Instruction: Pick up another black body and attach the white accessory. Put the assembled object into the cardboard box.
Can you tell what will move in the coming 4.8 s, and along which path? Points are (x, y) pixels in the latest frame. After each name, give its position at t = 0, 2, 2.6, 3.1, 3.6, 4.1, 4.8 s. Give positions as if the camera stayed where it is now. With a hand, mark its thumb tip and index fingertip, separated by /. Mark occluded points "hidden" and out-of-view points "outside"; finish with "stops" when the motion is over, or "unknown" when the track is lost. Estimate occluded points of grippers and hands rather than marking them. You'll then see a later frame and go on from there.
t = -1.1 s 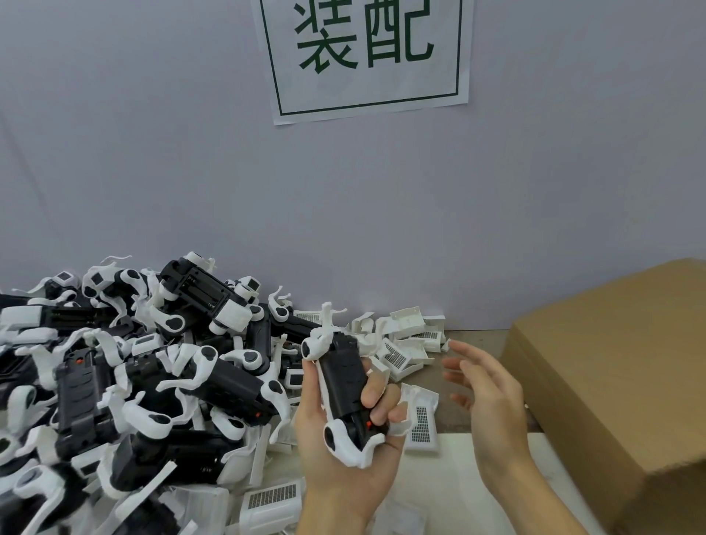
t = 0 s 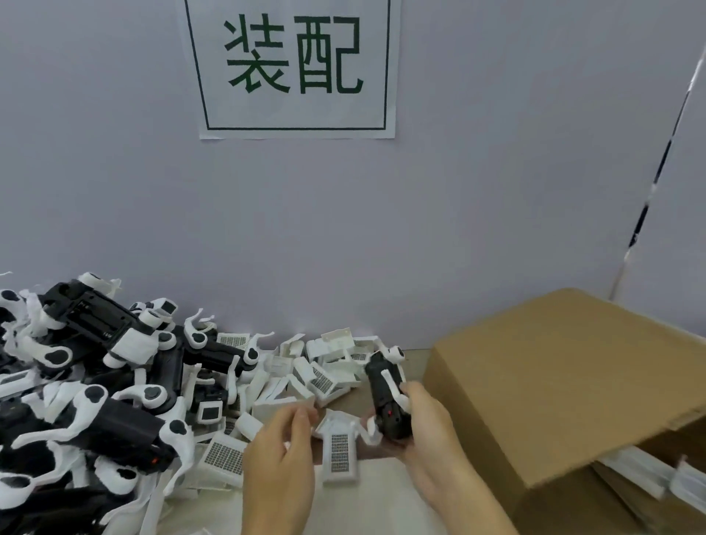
black robot dog body with white legs: (121, 432) hidden (328, 419) (315, 415) (337, 425) (338, 421) (357, 432)

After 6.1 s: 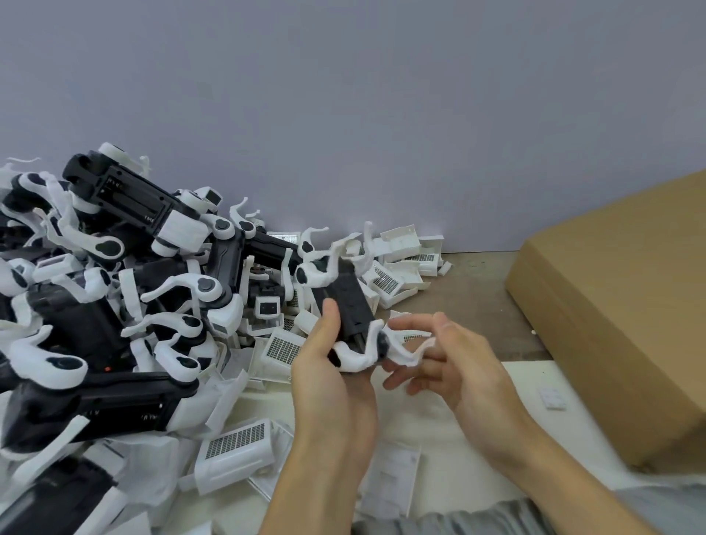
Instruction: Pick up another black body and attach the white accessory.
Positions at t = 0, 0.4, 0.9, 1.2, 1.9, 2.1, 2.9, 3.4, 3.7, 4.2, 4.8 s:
black robot dog body with white legs: (349, 309) (373, 308) (381, 308) (376, 311) (378, 310) (378, 309) (379, 309) (365, 309) (316, 322) (323, 323) (348, 322)
white cover with grid pattern: (423, 362) (423, 362) (423, 362) (423, 362) (423, 362) (423, 362) (423, 362) (423, 362) (423, 362) (422, 364) (448, 323)
left hand: (339, 301)/(371, 298) (361, 303)/(374, 295) (385, 305)/(383, 292) (380, 311)/(378, 294) (382, 314)/(378, 289) (381, 313)/(377, 292) (385, 314)/(381, 292) (371, 305)/(368, 286) (307, 309)/(324, 295) (332, 304)/(350, 291) (373, 297)/(374, 307)
right hand: (437, 316)/(389, 324) (385, 346)/(371, 325) (400, 355)/(380, 328) (397, 364)/(377, 326) (390, 352)/(378, 322) (401, 364)/(378, 323) (399, 360)/(380, 322) (398, 362)/(371, 324) (466, 332)/(439, 304) (398, 381)/(392, 329) (456, 329)/(441, 295)

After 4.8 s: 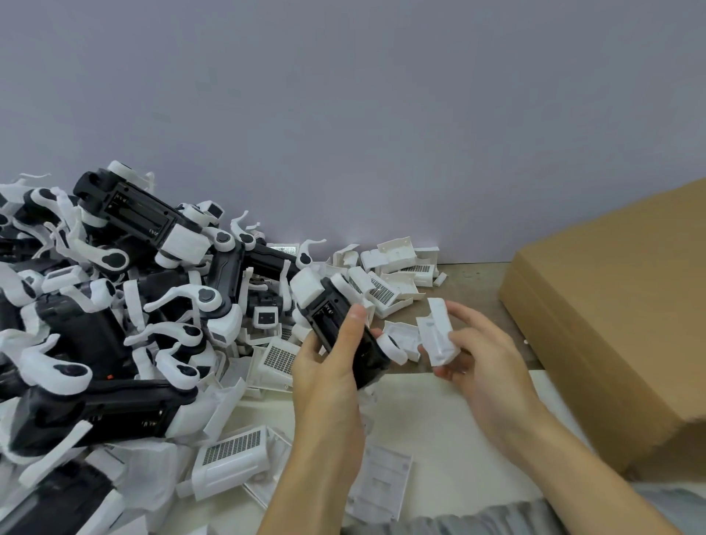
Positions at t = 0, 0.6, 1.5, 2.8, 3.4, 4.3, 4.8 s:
black robot dog body with white legs: (342, 331) (376, 328) (380, 335) (395, 335) (403, 322) (409, 307) (411, 326)
white cover with grid pattern: (437, 332) (428, 307) (385, 335) (395, 333) (402, 321) (405, 293) (405, 303)
left hand: (365, 307)/(367, 316) (368, 321)/(378, 302) (382, 317)/(392, 304) (390, 321)/(407, 318) (403, 328)/(417, 322) (392, 311)/(408, 327) (351, 295)/(376, 288)
right hand: (448, 338)/(433, 305) (424, 319)/(448, 273) (379, 357)/(381, 307) (410, 325)/(385, 330) (420, 318)/(398, 319) (397, 331)/(408, 299) (449, 310)/(413, 327)

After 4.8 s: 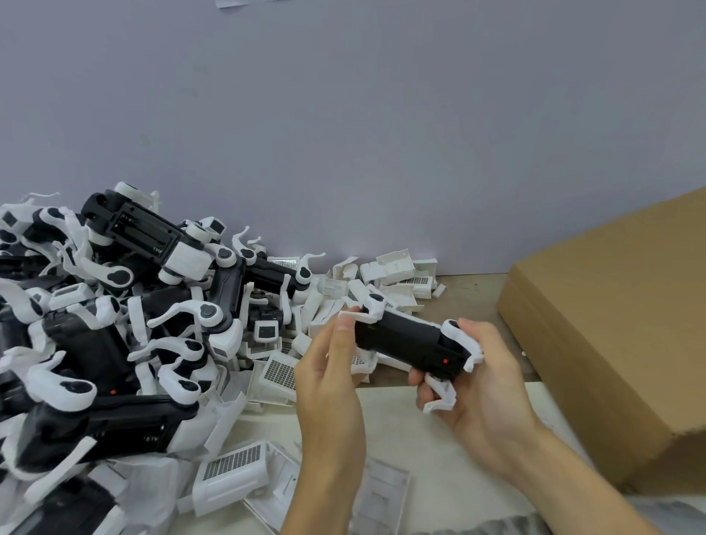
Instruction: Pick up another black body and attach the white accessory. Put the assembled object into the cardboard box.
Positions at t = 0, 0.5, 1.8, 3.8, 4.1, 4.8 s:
white cover with grid pattern: (401, 317) (402, 327) (422, 326) hidden hidden hidden
black robot dog body with white legs: (271, 276) (271, 276) (271, 276) (282, 227) (364, 229) (407, 357)
left hand: (349, 311)/(373, 304) (336, 315)/(348, 315) (359, 312)/(385, 316) unknown
right hand: (445, 324)/(410, 340) (441, 369)/(413, 313) (430, 364)/(416, 320) (274, 243)/(296, 251) (361, 206)/(375, 211) (402, 375)/(408, 361)

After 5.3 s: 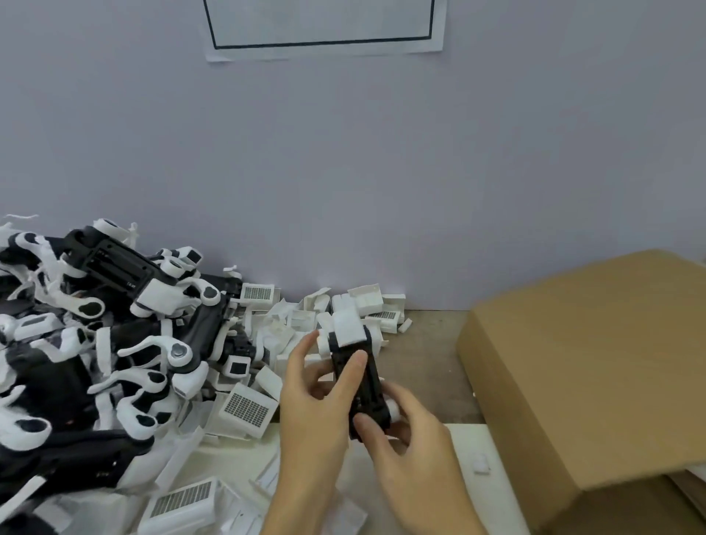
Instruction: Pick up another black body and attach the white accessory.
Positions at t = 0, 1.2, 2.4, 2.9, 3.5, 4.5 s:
black robot dog body with white legs: (359, 377) (403, 368) (408, 386) (411, 385) (432, 407) (360, 385)
left hand: (364, 350)/(327, 325) (420, 389)/(419, 369) (418, 381)/(422, 371) (424, 405)/(432, 381) (411, 429)/(442, 395) (345, 358)/(372, 363)
right hand: (358, 416)/(360, 386) (409, 375)/(387, 392) (380, 441)/(392, 398) (386, 434)/(388, 389) (427, 395)/(444, 370) (407, 415)/(390, 403)

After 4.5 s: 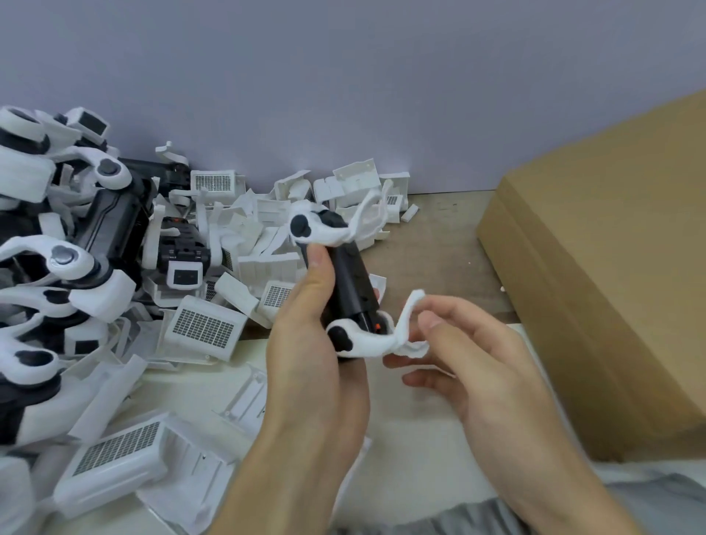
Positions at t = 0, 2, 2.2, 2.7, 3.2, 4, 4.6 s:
black robot dog body with white legs: (346, 287) hidden (390, 276) (347, 261) (233, 248) (298, 258) (359, 272)
white cover with grid pattern: (376, 288) (376, 288) (376, 288) (376, 288) (376, 288) (422, 298) (394, 282)

